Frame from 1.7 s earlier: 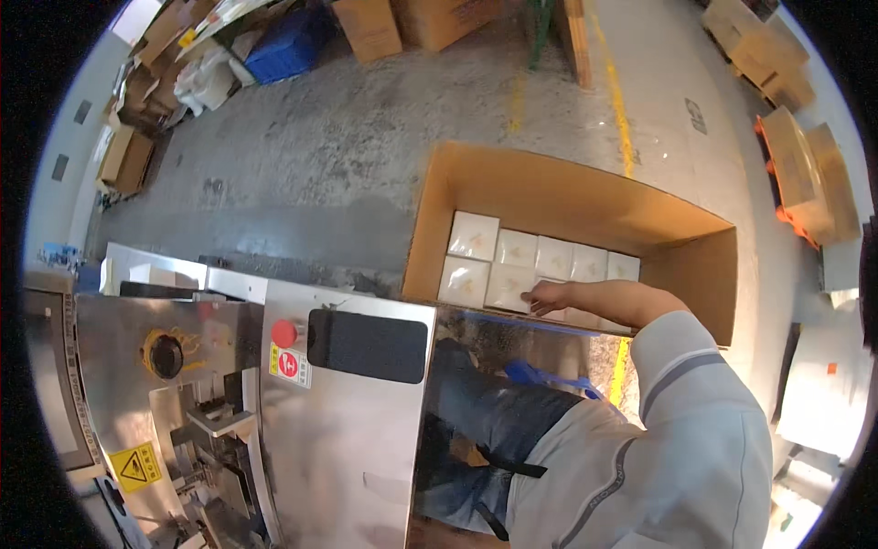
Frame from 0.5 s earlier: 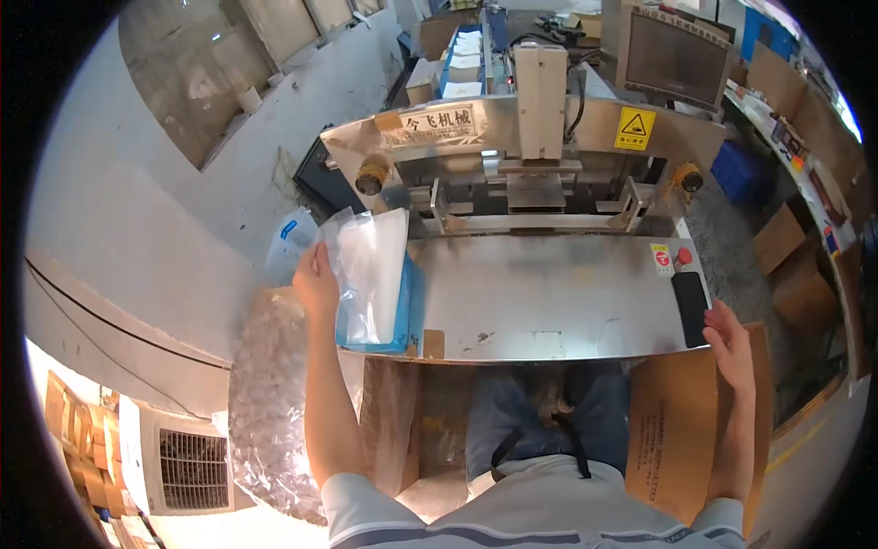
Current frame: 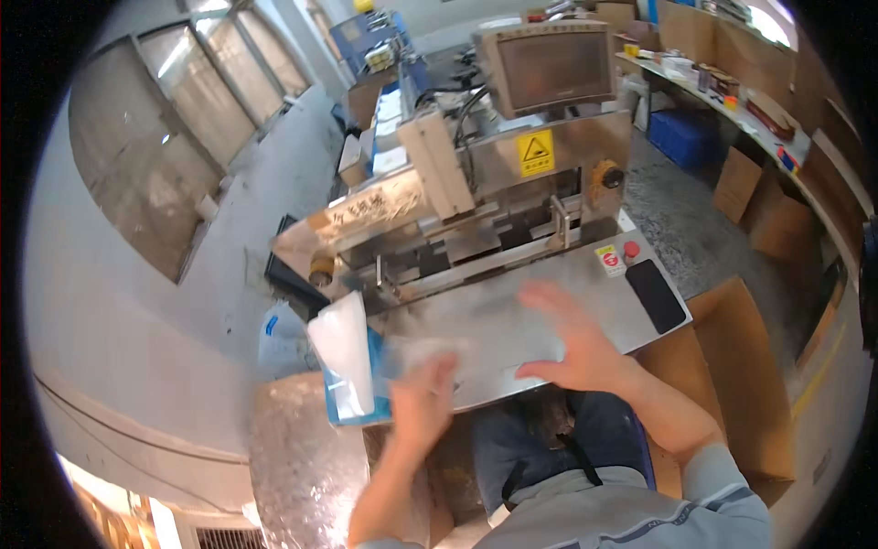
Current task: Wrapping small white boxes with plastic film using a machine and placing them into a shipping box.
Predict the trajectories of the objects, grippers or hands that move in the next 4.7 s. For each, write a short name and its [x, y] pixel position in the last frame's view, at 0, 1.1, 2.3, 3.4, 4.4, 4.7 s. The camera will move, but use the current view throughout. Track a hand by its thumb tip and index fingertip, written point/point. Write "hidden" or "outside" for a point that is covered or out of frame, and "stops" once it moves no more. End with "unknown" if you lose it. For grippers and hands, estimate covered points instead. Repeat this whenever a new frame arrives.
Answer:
clear plastic film bag: [423, 357] [531, 375] [491, 300] [488, 283] hidden hidden
left hand: [444, 367]/[446, 359] [509, 382]/[507, 380] [527, 353]/[502, 334] [502, 353]/[464, 338] [472, 295]/[455, 300] [490, 306]/[473, 305]
right hand: [530, 350]/[528, 311] [568, 381]/[574, 373] [491, 277]/[484, 249] [481, 252]/[478, 229] [511, 293]/[519, 278] [526, 298]/[535, 282]

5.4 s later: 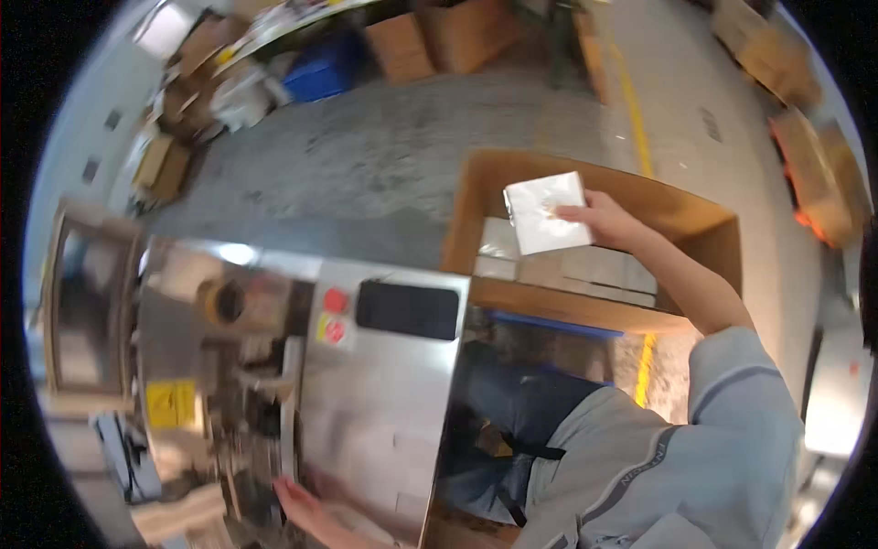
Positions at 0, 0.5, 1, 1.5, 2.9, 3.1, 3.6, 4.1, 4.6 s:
small white box with gold motif: [547, 213] [561, 254] [554, 250] [571, 207] hidden hidden hidden hidden hidden
clear plastic film bag: hidden hidden hidden hidden [461, 508] [432, 508] [424, 487] [336, 457] [335, 449]
left hand: [288, 481]/[285, 472] [318, 544]/[296, 541] outside outside [434, 501]/[439, 500] [429, 513]/[397, 515] [412, 515]/[410, 512] [312, 470]/[316, 466] [289, 436]/[264, 438]
right hand: [566, 216]/[564, 212] [564, 246]/[571, 258] [565, 254]/[564, 253] [582, 271]/[579, 265] [416, 495]/[422, 480] [438, 486]/[435, 476] [438, 467]/[435, 456] [321, 417]/[322, 410] [303, 436]/[280, 422]

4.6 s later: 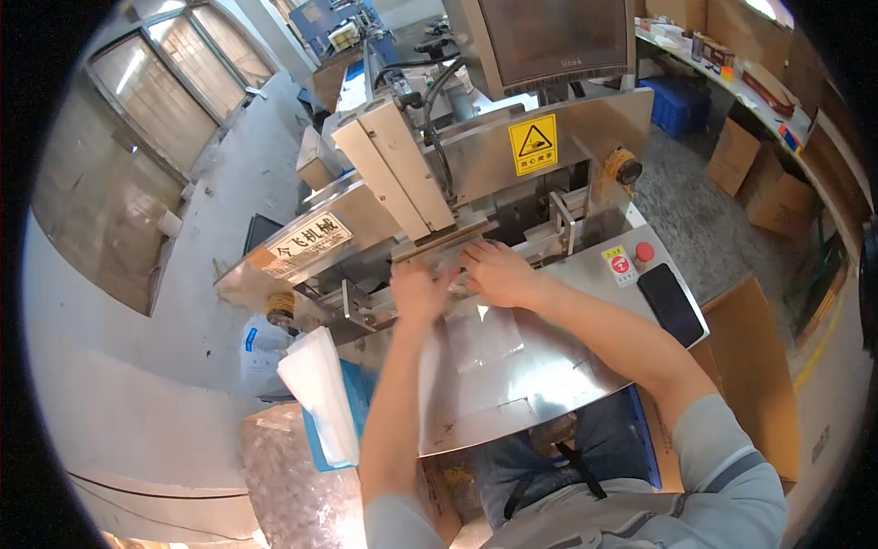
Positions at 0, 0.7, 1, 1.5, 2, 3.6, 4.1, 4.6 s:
small white box with gold motif: hidden hidden hidden [469, 313] [469, 313] [638, 341] [734, 412] [652, 427]
clear plastic film bag: [481, 323] [471, 314] [472, 316] [472, 306] hidden hidden hidden hidden
left hand: [463, 274]/[437, 251] [535, 382]/[498, 357] [527, 386]/[489, 363] [502, 385]/[454, 371] [481, 381]/[445, 367] [424, 304]/[424, 294] [428, 322]/[425, 313] [281, 405]/[270, 396]
right hand: [473, 286]/[469, 258] [470, 279]/[462, 248] [464, 270]/[458, 237] [461, 266]/[456, 233] [526, 306]/[526, 282] [657, 360]/[672, 278] [731, 413]/[746, 405] [655, 446]/[655, 451]

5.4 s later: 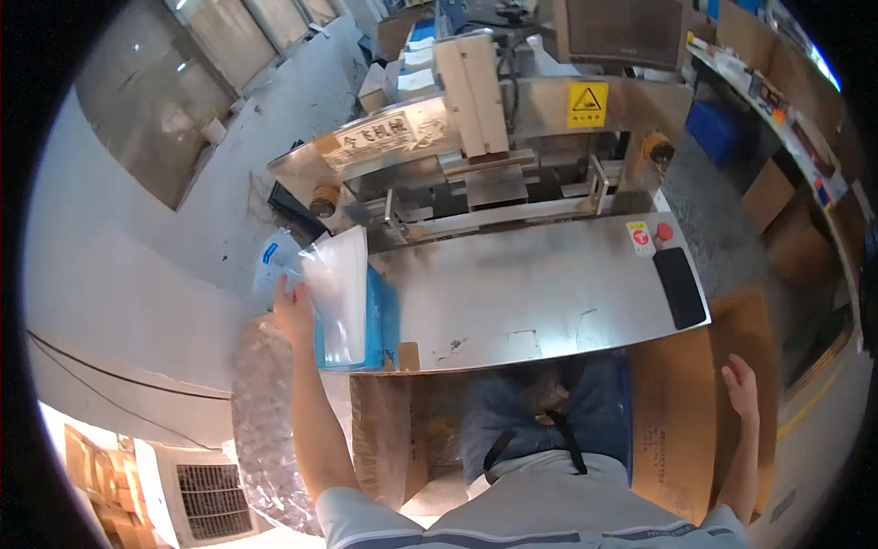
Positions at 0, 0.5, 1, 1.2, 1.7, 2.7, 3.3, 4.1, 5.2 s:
clear plastic film bag: [327, 281] [493, 322] [542, 377] [548, 360] [537, 332] [511, 237] [505, 249] [507, 242] hidden
left hand: [302, 283]/[296, 283] [495, 342]/[497, 325] [522, 349]/[512, 329] [551, 372]/[557, 345] [508, 325]/[504, 319] [511, 235]/[496, 214] [544, 318]/[517, 288] [522, 308]/[473, 282] [492, 245]/[475, 247]
right hand: [730, 370]/[733, 356] [583, 338]/[597, 281] [562, 357]/[569, 347] [561, 365]/[568, 356] [578, 327]/[582, 318] [516, 227]/[515, 202] [516, 220]/[513, 196] [511, 201]/[510, 174] [527, 253]/[542, 230]

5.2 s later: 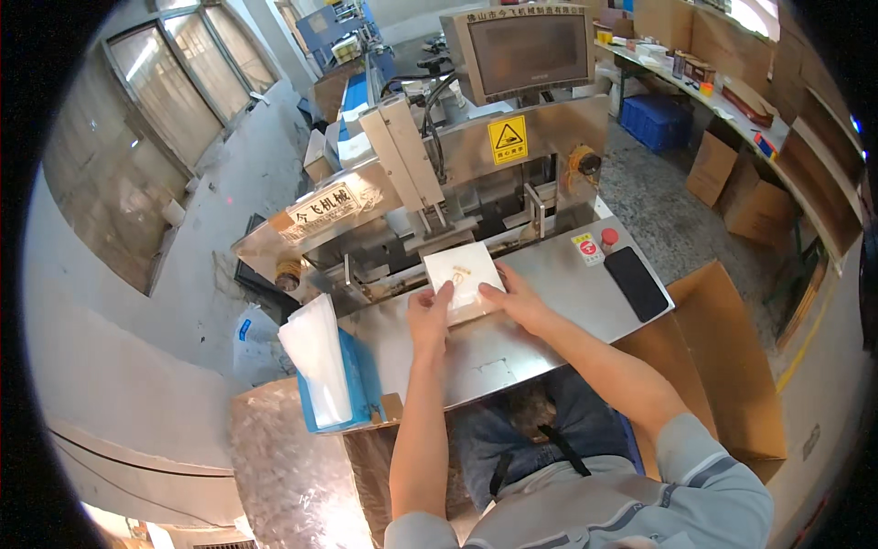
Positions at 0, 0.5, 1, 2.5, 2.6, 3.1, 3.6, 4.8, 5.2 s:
small white box with gold motif: [464, 280] [567, 337] [720, 380] hidden hidden hidden hidden hidden hidden
clear plastic film bag: hidden hidden hidden [309, 354] [309, 354] [317, 353] [516, 375] [481, 304] [462, 274]
left hand: [450, 288]/[436, 293] [463, 292]/[460, 289] [409, 276]/[407, 268] [303, 362]/[290, 359] [296, 361]/[286, 357] [310, 344]/[312, 341] [496, 378]/[500, 377] [450, 286]/[449, 293] [448, 247]/[442, 238]
right hand: [484, 289]/[495, 264] [589, 346]/[582, 298] [722, 386]/[719, 394] [714, 344]/[716, 327] [697, 325]/[697, 304] [587, 324]/[583, 289] [528, 350]/[535, 344] [506, 276]/[507, 276] [477, 242]/[476, 231]

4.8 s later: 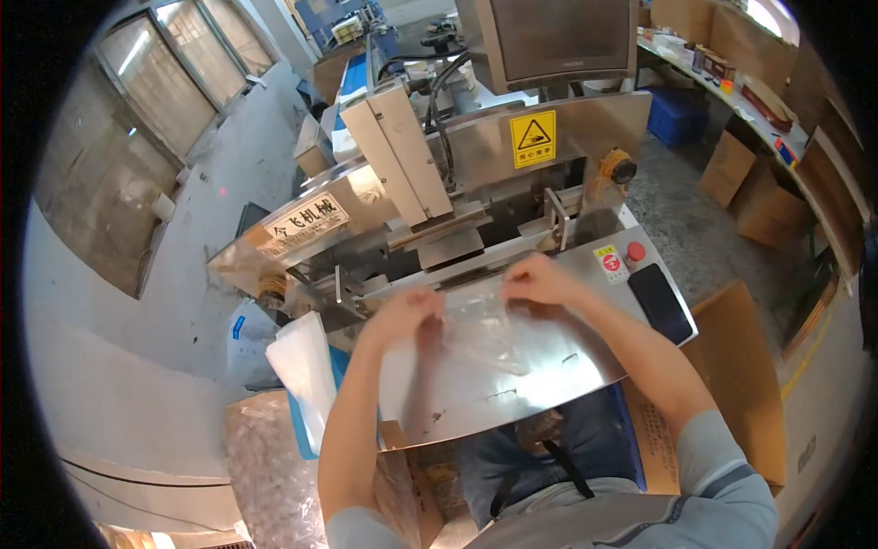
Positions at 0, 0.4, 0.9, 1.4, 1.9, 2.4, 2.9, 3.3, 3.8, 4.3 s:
clear plastic film bag: [479, 324] [458, 287] [459, 302] [467, 304] [469, 304] [469, 304] [468, 296] [474, 295] hidden hidden
left hand: [444, 304]/[443, 311] [442, 256]/[435, 245] [447, 305]/[404, 298] [525, 370]/[492, 347] [523, 371]/[493, 352] [520, 372]/[493, 354] [510, 373]/[469, 353] [499, 373]/[450, 357] [466, 354]/[434, 340] [450, 299]/[437, 302]
right hand: [507, 293]/[509, 291] [475, 252]/[474, 238] [471, 276]/[463, 248] [479, 275]/[467, 251] [472, 267]/[464, 241] [469, 269]/[463, 240] [463, 257]/[459, 229] [470, 252]/[468, 219] [537, 310]/[534, 284] [491, 306]/[492, 280]

